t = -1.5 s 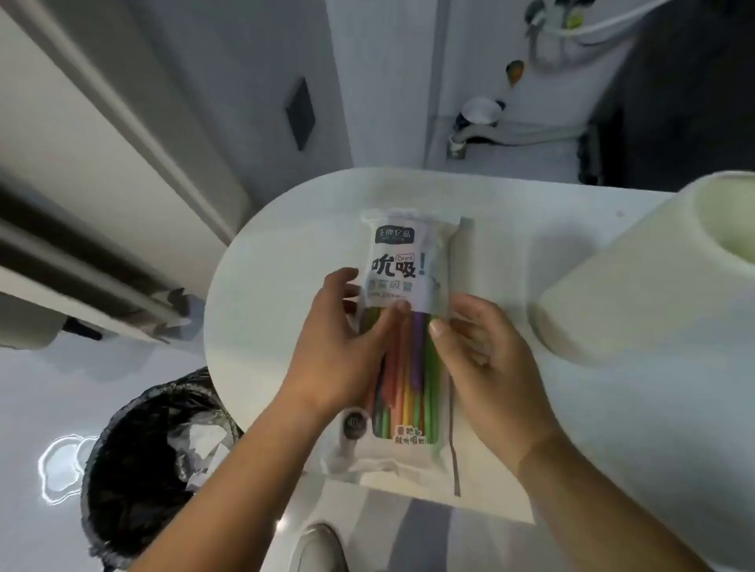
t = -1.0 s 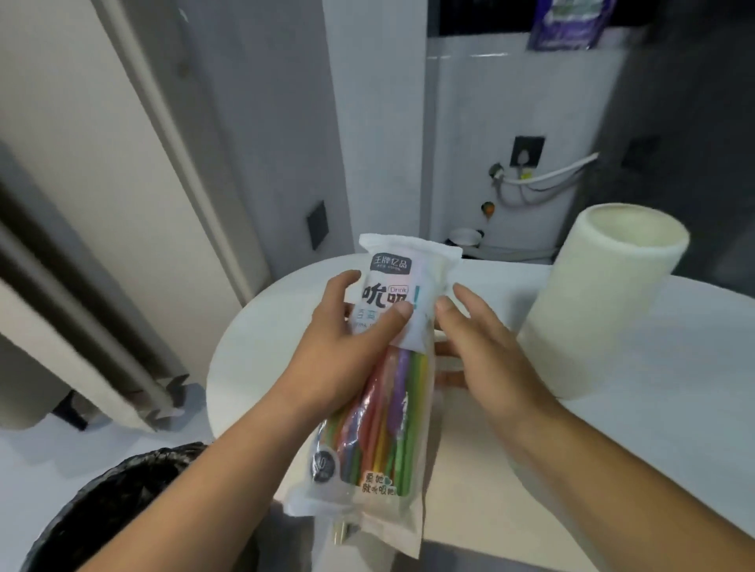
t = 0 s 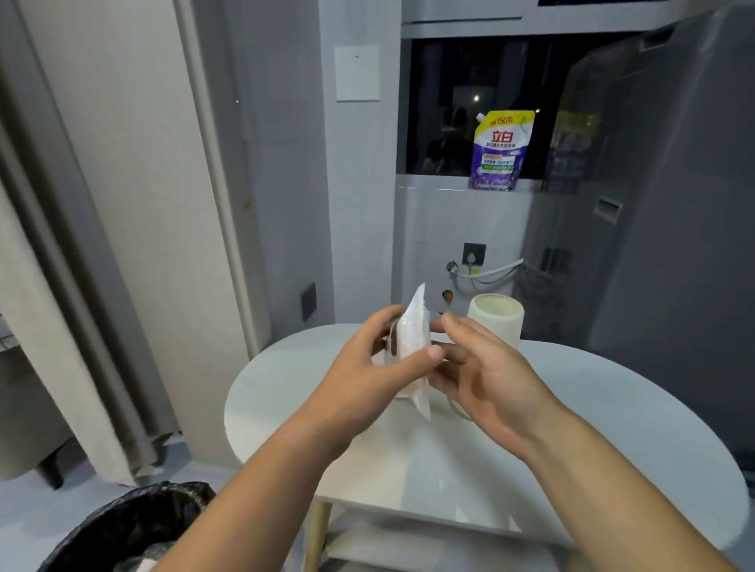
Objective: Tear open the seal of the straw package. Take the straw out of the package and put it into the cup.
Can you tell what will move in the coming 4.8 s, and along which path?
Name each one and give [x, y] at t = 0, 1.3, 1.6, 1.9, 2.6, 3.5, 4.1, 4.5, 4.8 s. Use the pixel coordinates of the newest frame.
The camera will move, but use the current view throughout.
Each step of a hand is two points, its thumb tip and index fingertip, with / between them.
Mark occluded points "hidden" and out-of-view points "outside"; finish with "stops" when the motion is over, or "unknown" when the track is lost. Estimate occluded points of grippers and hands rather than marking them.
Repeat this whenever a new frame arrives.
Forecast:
plastic straw package: [412, 351] [400, 369] [399, 370] [399, 361] [405, 361] [332, 340] [347, 292] [323, 323] [313, 330]
left hand: [443, 351]/[423, 312] [404, 363]/[405, 374] [402, 360]/[404, 373] [387, 353]/[390, 367] [380, 341]/[382, 351] [358, 312]/[375, 317] [408, 306]/[382, 292] [370, 311]/[358, 308] [361, 315]/[356, 311]
right hand: [442, 318]/[415, 331] [405, 346]/[394, 360] [406, 348]/[400, 364] [411, 352]/[407, 367] [424, 351]/[430, 362] [463, 348]/[448, 355] [470, 359]/[441, 359] [456, 353]/[449, 362] [443, 365]/[441, 363]

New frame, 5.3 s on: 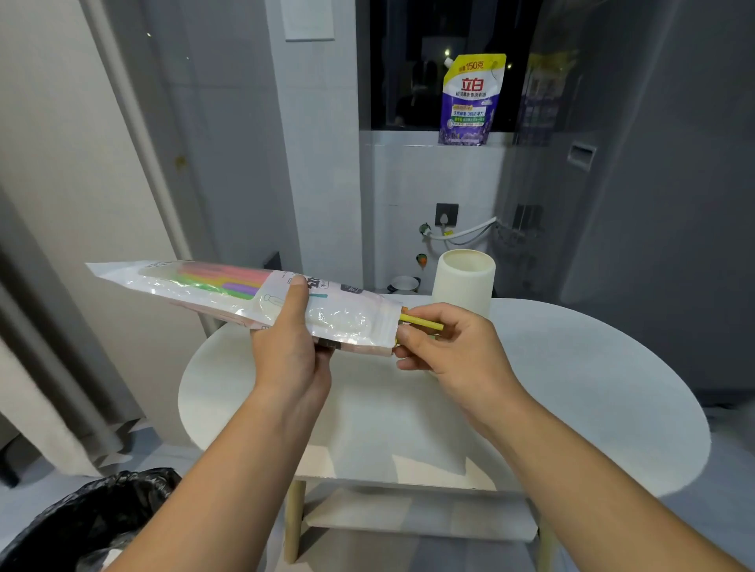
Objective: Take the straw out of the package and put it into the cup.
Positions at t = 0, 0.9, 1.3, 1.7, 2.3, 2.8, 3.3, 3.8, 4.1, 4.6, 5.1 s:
plastic straw package: [254, 303] [236, 306] [245, 313] [246, 313] [269, 320] [275, 325] [264, 322] [266, 324] [274, 323] [298, 326] [306, 327]
bunch of green, yellow, purple and orange straws: [295, 302] [346, 309] [367, 312] [395, 307] [443, 305] [477, 276] [518, 232] [577, 190] [609, 137] [610, 113] [527, 177]
left hand: [309, 279]/[302, 275] [291, 276]/[280, 278] [298, 283]/[284, 290] [301, 285]/[288, 288] [320, 290]/[306, 291] [320, 293]/[313, 295] [309, 290]/[302, 293] [307, 290]/[302, 295] [317, 291]/[308, 295] [341, 299]/[330, 301] [349, 302]/[338, 302]
right hand: [400, 332]/[399, 321] [440, 309]/[440, 306] [432, 300]/[435, 295] [441, 294]/[444, 292] [445, 282]/[453, 280] [467, 251]/[465, 261] [513, 201]/[527, 217] [589, 147]/[605, 165] [610, 92]/[627, 106] [581, 84]/[591, 97] [508, 147]/[521, 159]

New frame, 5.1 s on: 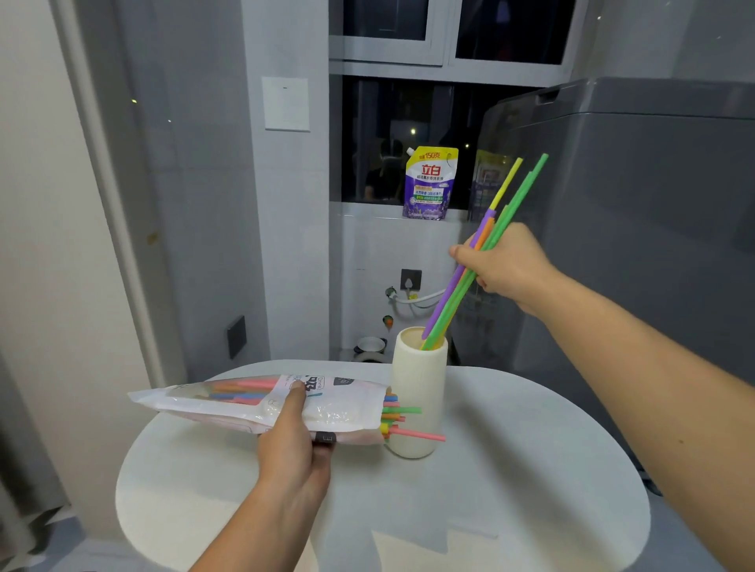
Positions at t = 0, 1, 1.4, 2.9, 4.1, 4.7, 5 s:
plastic straw package: [265, 406] [259, 403] [243, 401] [246, 406] [240, 408] [248, 406] [247, 404]
bunch of green, yellow, purple and orange straws: [470, 269] [432, 341] stops
bunch of pink, blue and green straws: hidden hidden hidden [339, 419] [509, 247] [434, 327] [426, 338]
left hand: [310, 380]/[300, 378] [302, 378]/[290, 374] [289, 371]/[284, 371] [295, 379]/[284, 375] [286, 378]/[277, 378] [294, 379]/[290, 379] [291, 376]/[286, 374]
right hand: [452, 245]/[464, 254] [414, 294]/[422, 306] [455, 280]/[454, 314] [389, 392]/[381, 410] [512, 215]/[521, 233] [420, 284]/[450, 295] [410, 290]/[438, 303]

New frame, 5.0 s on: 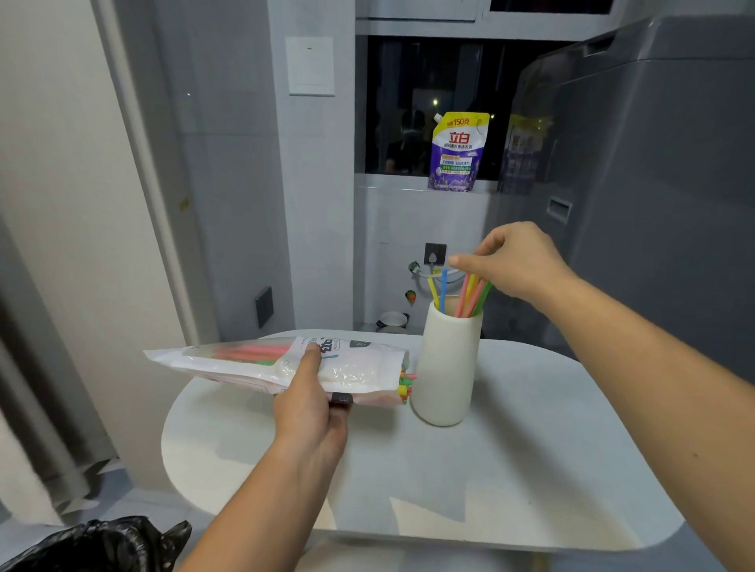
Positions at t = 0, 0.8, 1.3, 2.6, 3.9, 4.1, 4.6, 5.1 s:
plastic straw package: [283, 366] [292, 317] [284, 368] [273, 377] [284, 378] [288, 379] [284, 380] [272, 378]
bunch of mostly orange straws: hidden hidden [343, 365] [368, 367] [419, 369] [422, 369] [466, 347] [516, 309]
left hand: [325, 340]/[320, 338] [351, 322]/[316, 313] [327, 349]/[314, 345] [320, 359]/[304, 355] [332, 359]/[320, 356] [334, 358]/[322, 355] [330, 359]/[323, 356] [318, 355]/[312, 351]
right hand: [446, 254]/[475, 268] [443, 370]/[410, 406] [441, 358]/[442, 399] [446, 351]/[451, 351] [459, 337]/[453, 355] [463, 347]/[458, 361] [495, 316]/[484, 334] [544, 261]/[536, 283]

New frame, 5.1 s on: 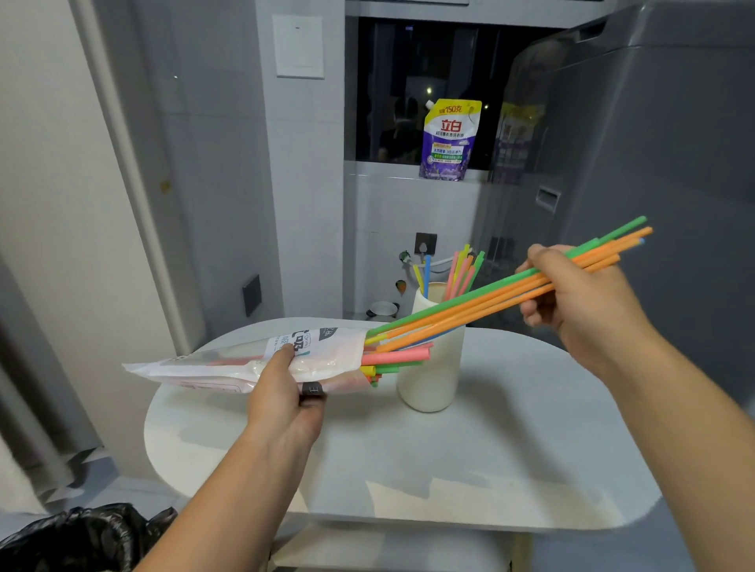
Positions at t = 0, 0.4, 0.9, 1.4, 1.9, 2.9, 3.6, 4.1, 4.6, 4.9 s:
plastic straw package: [257, 364] [257, 365] [263, 368] [273, 367] [285, 371] [286, 373] [284, 370] [274, 363] stops
bunch of mostly orange straws: [501, 295] [527, 282] [579, 229] [611, 172] [594, 139] [489, 183] [449, 285] stops
bunch of thick pink, green and purple straws: hidden hidden hidden hidden hidden hidden hidden hidden [368, 369] [392, 363]
left hand: [304, 341]/[298, 338] [306, 343]/[298, 342] [307, 347]/[301, 345] [314, 349]/[306, 349] [322, 352]/[320, 350] [323, 352]/[322, 350] [325, 348]/[322, 346] [317, 342]/[310, 340] [311, 342]/[298, 338] [313, 347]/[300, 342]
right hand: [529, 247]/[522, 268] [554, 235]/[547, 258] [602, 178]/[602, 200] [620, 120]/[614, 144] [592, 94]/[587, 115] [472, 151]/[483, 162] [431, 231]/[465, 212] [463, 266]/[461, 312] [436, 349]/[449, 383] [461, 339]/[465, 372]

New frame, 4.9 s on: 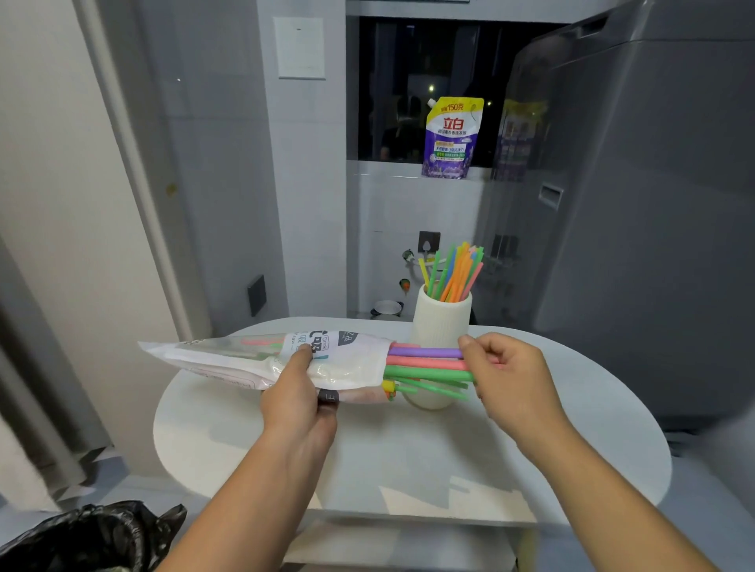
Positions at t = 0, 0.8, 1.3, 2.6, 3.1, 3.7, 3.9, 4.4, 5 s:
plastic straw package: [274, 362] [288, 367] [279, 367] [265, 366] [262, 365] [268, 366] stops
bunch of thick pink, green and purple straws: [395, 361] [394, 361] [427, 355] [492, 301] [551, 250] [586, 213] [591, 202] [580, 201] [532, 194]
left hand: [317, 346]/[305, 341] [331, 349]/[321, 344] [322, 349]/[311, 347] [308, 346]/[296, 345] [304, 346]/[295, 345] [309, 347]/[299, 345] stops
right hand: [464, 336]/[468, 370] [426, 335]/[422, 342] [463, 333]/[449, 340] [505, 269]/[492, 275] [572, 211]/[560, 219] [606, 165]/[604, 176] [611, 154]/[611, 165] [601, 151]/[605, 163] [543, 142]/[546, 155]

